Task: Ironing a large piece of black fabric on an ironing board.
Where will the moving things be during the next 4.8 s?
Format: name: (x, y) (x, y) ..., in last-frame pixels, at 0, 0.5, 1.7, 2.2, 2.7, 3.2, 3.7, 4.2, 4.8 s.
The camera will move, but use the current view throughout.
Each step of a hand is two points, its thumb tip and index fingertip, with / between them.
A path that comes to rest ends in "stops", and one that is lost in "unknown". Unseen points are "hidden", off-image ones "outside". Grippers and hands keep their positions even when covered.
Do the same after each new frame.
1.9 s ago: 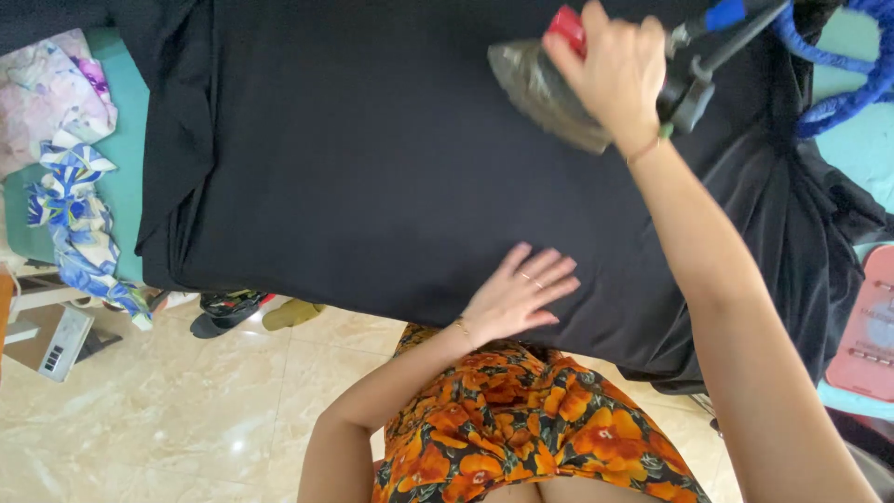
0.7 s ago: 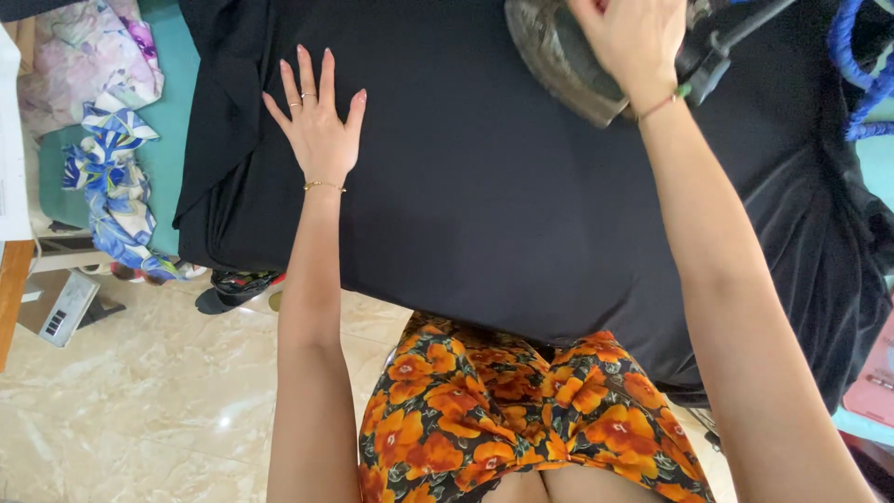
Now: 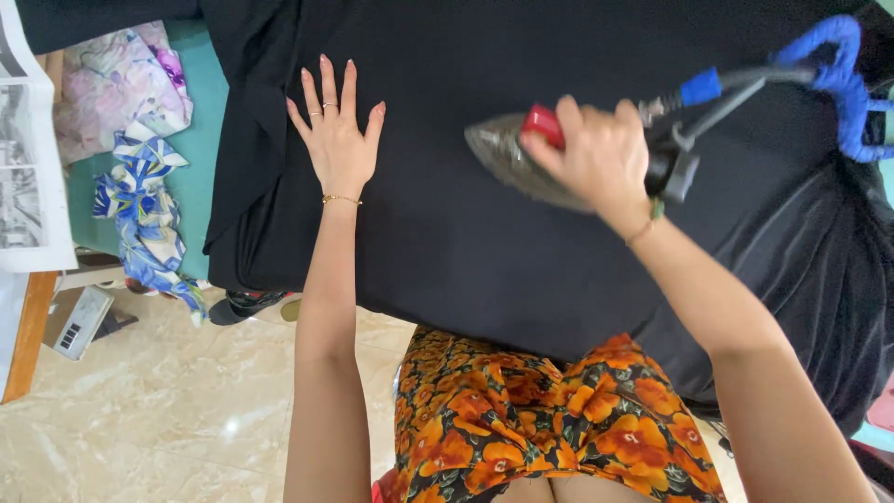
steam iron with red button and blue hose: (576, 155) (584, 71) (541, 42) (514, 221) (516, 92) (515, 140) (514, 190) (555, 89) (542, 19)
left hand: (381, 104)/(351, 64) (387, 101)/(362, 58) (384, 94)/(353, 53) (378, 95)/(344, 53) (379, 100)/(346, 59) (382, 94)/(349, 54) (386, 115)/(356, 76) (381, 139)/(350, 103) (360, 87)/(327, 43)
right hand: (523, 133)/(568, 125) (539, 34)/(572, 36) outside/(534, 8) (467, 204)/(503, 192) (465, 57)/(510, 52) unknown

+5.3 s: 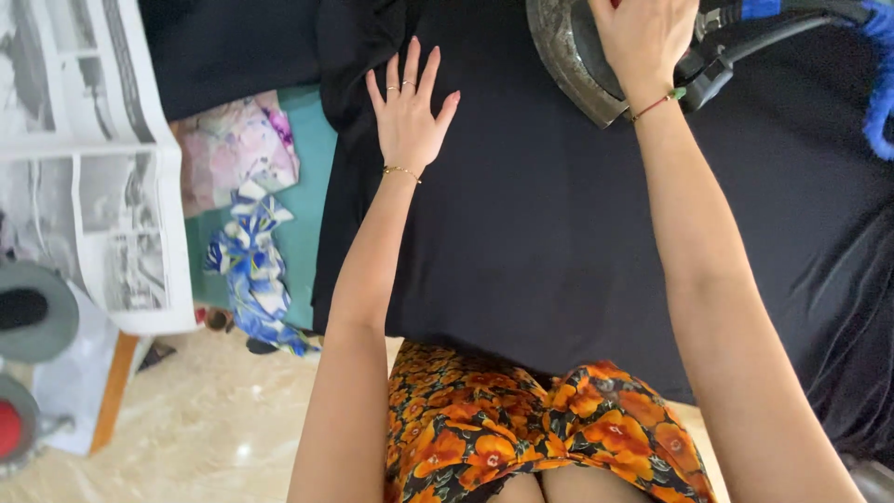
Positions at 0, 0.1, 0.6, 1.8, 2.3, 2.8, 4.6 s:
steam iron with red button and blue hose: (609, 78) (600, 75) (544, 202) (528, 52) hidden hidden (578, 34)
left hand: (456, 93)/(434, 49) (446, 80)/(425, 34) (435, 12)/outside outside outside outside outside

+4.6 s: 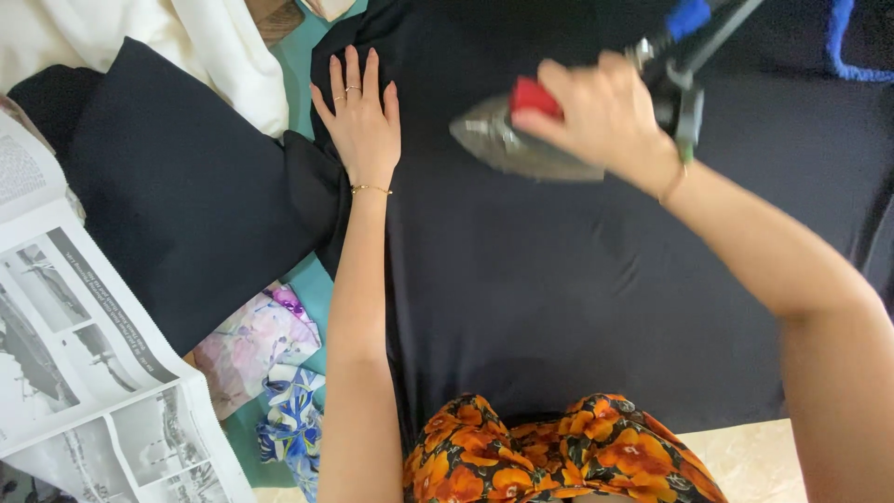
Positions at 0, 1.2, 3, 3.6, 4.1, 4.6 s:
steam iron with red button and blue hose: (573, 126) (577, 69) (648, 134) (661, 158) (647, 124) (634, 92)
left hand: (389, 84)/(370, 51) (479, 174)/(457, 133) (478, 175)/(448, 147) (472, 169)/(442, 143) (474, 166)/(444, 141) (475, 161)/(441, 134)
right hand: (515, 120)/(558, 93) (549, 57)/(569, 54) (594, 129)/(632, 107) (602, 158)/(648, 137) unknown

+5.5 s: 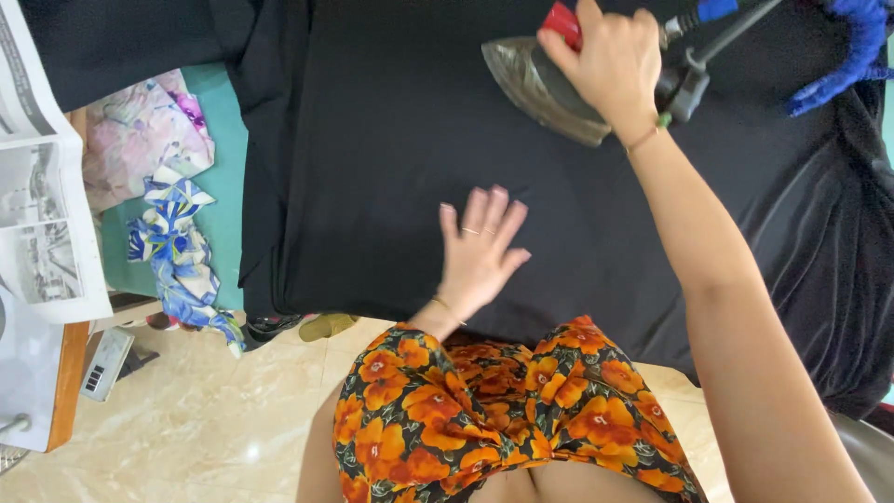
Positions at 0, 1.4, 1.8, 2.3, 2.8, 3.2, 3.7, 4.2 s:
steam iron with red button and blue hose: (590, 75) (512, 52) (520, 192) (568, 136) (593, 76) (571, 221) (607, 149) hidden
left hand: (522, 253)/(513, 200) (337, 139)/(305, 105) (340, 138)/(308, 103) (413, 115)/(386, 73) (422, 107)/(403, 64) (436, 122)/(410, 80) (450, 142)/(434, 96) (363, 126)/(335, 86)
right hand: (546, 39)/(584, 36) (460, 18)/(498, 29) (473, 182)/(512, 166) (525, 111)/(570, 108) (548, 39)/(584, 37) (518, 218)/(565, 206) (562, 121)/(609, 121) unknown

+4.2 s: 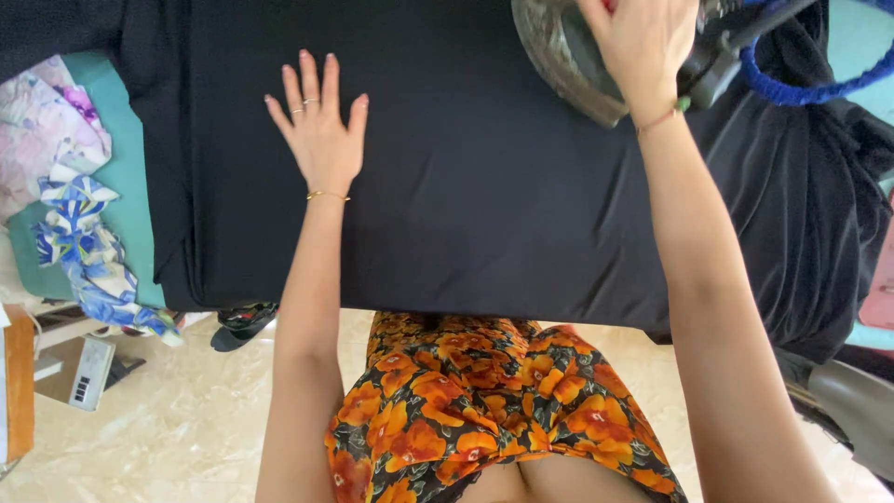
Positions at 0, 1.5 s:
left hand: (363, 98)/(331, 57) (262, 114)/(219, 84)

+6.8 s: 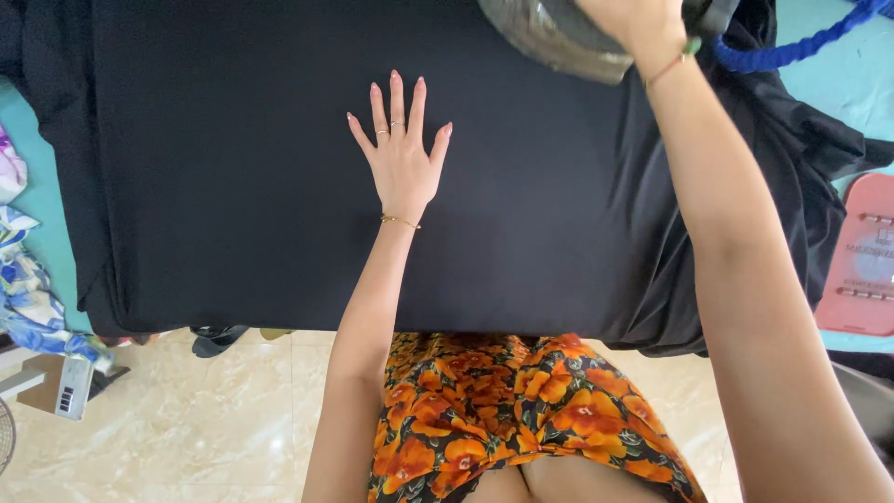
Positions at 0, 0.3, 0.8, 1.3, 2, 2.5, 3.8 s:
steam iron with red button and blue hose: hidden (582, 129) (567, 121) (590, 58) (542, 124) (515, 48) hidden
left hand: (447, 125)/(419, 81) (417, 144)/(381, 103) (323, 183)/(279, 157) (313, 186)/(267, 165) (308, 186)/(260, 169) (318, 183)/(270, 165) (314, 170)/(265, 150)

